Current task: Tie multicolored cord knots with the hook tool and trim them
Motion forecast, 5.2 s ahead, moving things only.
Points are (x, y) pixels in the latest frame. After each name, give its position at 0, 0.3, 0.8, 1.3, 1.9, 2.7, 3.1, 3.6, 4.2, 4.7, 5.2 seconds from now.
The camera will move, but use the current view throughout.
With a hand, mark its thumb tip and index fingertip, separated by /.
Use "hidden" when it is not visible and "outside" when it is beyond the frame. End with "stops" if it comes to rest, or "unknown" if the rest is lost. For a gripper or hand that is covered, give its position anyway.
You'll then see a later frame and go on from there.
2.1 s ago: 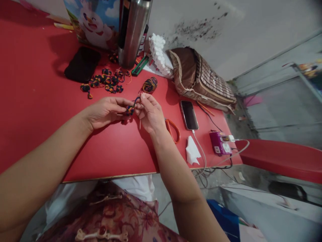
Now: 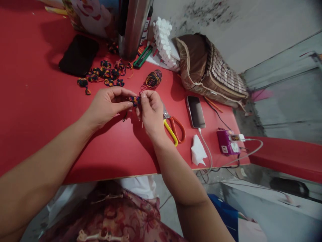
small multicolored knotted cord piece: (134, 101) (127, 100) (131, 106) (131, 109) (130, 112) (127, 110) (125, 108) (122, 107) (124, 110) stops
scissors with yellow and orange handles: (168, 119) (168, 119) (168, 119) (168, 119) (168, 119) (168, 119) (168, 119) (168, 119) (167, 119) (173, 119) (168, 137)
left hand: (136, 105)/(136, 97) (136, 102)/(135, 94) (131, 105)/(133, 101) (136, 110)/(133, 108) (135, 108)/(134, 108) (138, 94)/(130, 94) (132, 89)/(122, 92) (125, 89)/(116, 91) (128, 91)/(119, 94) (133, 94)/(125, 95) (130, 95)/(124, 94)
right hand: (139, 85)/(140, 98) (138, 86)/(141, 97) (143, 83)/(145, 94) (147, 82)/(148, 93) (148, 84)/(148, 94) (130, 90)/(132, 100) (131, 92)/(134, 97) (160, 106)/(158, 104) (175, 138)/(174, 120) (170, 136)/(174, 122) (179, 157)/(164, 134)

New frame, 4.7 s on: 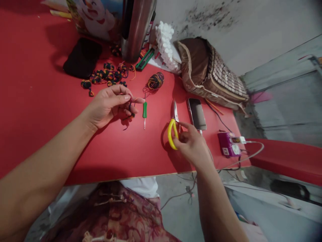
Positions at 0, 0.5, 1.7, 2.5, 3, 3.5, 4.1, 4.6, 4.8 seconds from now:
scissors with yellow and orange handles: (176, 122) (173, 140) (154, 137) (152, 140) (152, 138) (155, 137) stops
left hand: (137, 97)/(129, 97) (134, 97)/(128, 96) (136, 101)/(130, 100) (136, 102)/(130, 102) (137, 101)/(131, 102) (134, 107)/(135, 103) (140, 108)/(133, 106) (138, 108)/(133, 107) (137, 109)/(133, 107)
right hand: (172, 138)/(176, 124) (182, 160)/(167, 136) (159, 147)/(141, 139) (150, 150)/(141, 140) (152, 147)/(141, 139) stops

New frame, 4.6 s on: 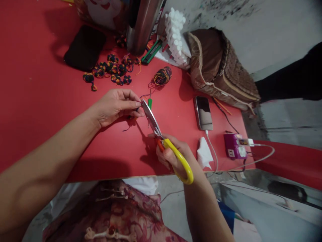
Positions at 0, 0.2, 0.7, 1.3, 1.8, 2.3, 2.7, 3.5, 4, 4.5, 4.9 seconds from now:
small multicolored knotted cord piece: (134, 113) (134, 114) (133, 114) (133, 113) (132, 110) (137, 116) (139, 118) (141, 119) (139, 118) (140, 121) (139, 123)
scissors with yellow and orange handles: (161, 138) (161, 138) (160, 138) (172, 123) (175, 120) stops
left hand: (143, 105)/(138, 104) (142, 105)/(138, 104) (141, 105)/(138, 103) (141, 104)/(139, 104) (140, 99)/(137, 99) (138, 94)/(135, 93) (143, 95)/(134, 100) (148, 95)/(138, 102) (139, 91)/(127, 92) (140, 88)/(128, 91) (141, 90)/(125, 91)
right hand: (160, 149)/(147, 138) (158, 148)/(147, 138) (156, 149)/(147, 138) (166, 130)/(173, 123) (127, 100)/(134, 101) (135, 98)/(137, 102) (135, 95)/(139, 103) (134, 97)/(139, 105) (133, 95)/(138, 104) (132, 98)/(137, 101) (127, 102)/(135, 108)

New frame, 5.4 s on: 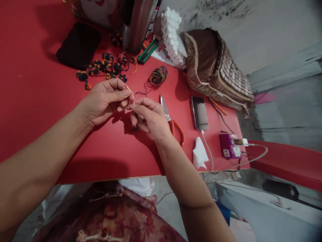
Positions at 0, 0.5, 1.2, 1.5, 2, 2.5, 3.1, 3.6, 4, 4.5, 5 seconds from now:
small multicolored knotted cord piece: (135, 123) (130, 114) (128, 111) (130, 113) (131, 118) (122, 113) (119, 113) (125, 114) (126, 118) stops
scissors with yellow and orange handles: (169, 120) (169, 120) (169, 120) (169, 120) (169, 120) (169, 120) (171, 121) (178, 140) (162, 140) stops
left hand: (136, 92)/(124, 92) (140, 85)/(136, 99) (141, 105)/(138, 108) (141, 113)/(139, 110) (144, 110)/(145, 106) (141, 105)/(139, 104) (138, 104)/(141, 109) (143, 107)/(139, 113) (144, 116)/(140, 120) (142, 116)/(138, 121) (141, 114)/(136, 119)
right hand: (125, 102)/(131, 108) (137, 96)/(137, 101) (156, 83)/(156, 88) (158, 82)/(159, 87) (147, 86)/(152, 92) (164, 116)/(166, 112) (170, 138)/(175, 130) (187, 164)/(167, 149) (163, 166)/(159, 151) (153, 157)/(162, 152) (148, 155)/(159, 151)

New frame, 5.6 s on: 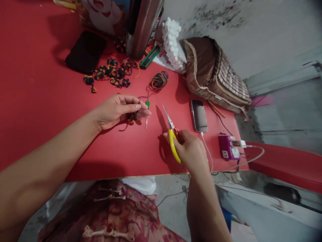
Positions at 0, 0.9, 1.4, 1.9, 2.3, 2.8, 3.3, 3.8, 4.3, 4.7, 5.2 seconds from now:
small multicolored knotted cord piece: (132, 117) (132, 111) (145, 101) (139, 101) (136, 102) (136, 102) (135, 101) (137, 105) (137, 108) (141, 105) (143, 101)
scissors with yellow and orange handles: (173, 129) (177, 123) stops
left hand: (146, 109)/(145, 109) (139, 93)/(139, 92) (144, 110)/(145, 97) (142, 105)/(137, 100) (138, 104)/(139, 104) (136, 105)/(138, 102) (135, 106)/(137, 99) (139, 109)/(138, 105) (141, 110)/(138, 107) (144, 107)/(143, 99) (138, 101)/(139, 104)
right hand: (162, 131)/(176, 141) (129, 107)/(132, 108) (143, 95)/(147, 101) (145, 89)/(141, 99) (144, 95)/(143, 99) (131, 105)/(141, 102) (130, 109)/(134, 114) (139, 105)/(142, 111) (140, 101)/(144, 108) (140, 97)/(143, 105) (145, 95)/(145, 100)

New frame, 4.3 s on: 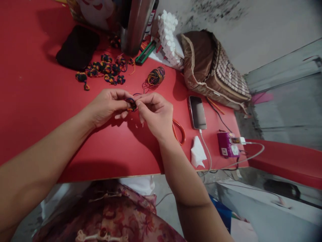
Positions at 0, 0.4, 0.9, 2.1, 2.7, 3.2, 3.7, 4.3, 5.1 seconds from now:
small multicolored knotted cord piece: (131, 105) (135, 103) (137, 98) (134, 92) (121, 84) (129, 99) (120, 91) (130, 96) (130, 101)
left hand: (135, 108)/(133, 104) (138, 104)/(137, 96) (133, 98)/(134, 102) (130, 95)/(135, 99) (130, 92)/(119, 88) (138, 99)/(129, 96) (129, 95)/(117, 98) (134, 94)/(129, 95) (129, 101)/(131, 103)
right hand: (133, 98)/(138, 105) (133, 94)/(137, 102) (139, 91)/(139, 96) (130, 102)/(129, 103) (137, 93)/(137, 90) (129, 100)/(133, 100) (133, 100)/(136, 96) (134, 97)/(139, 94) (131, 102)/(131, 102)

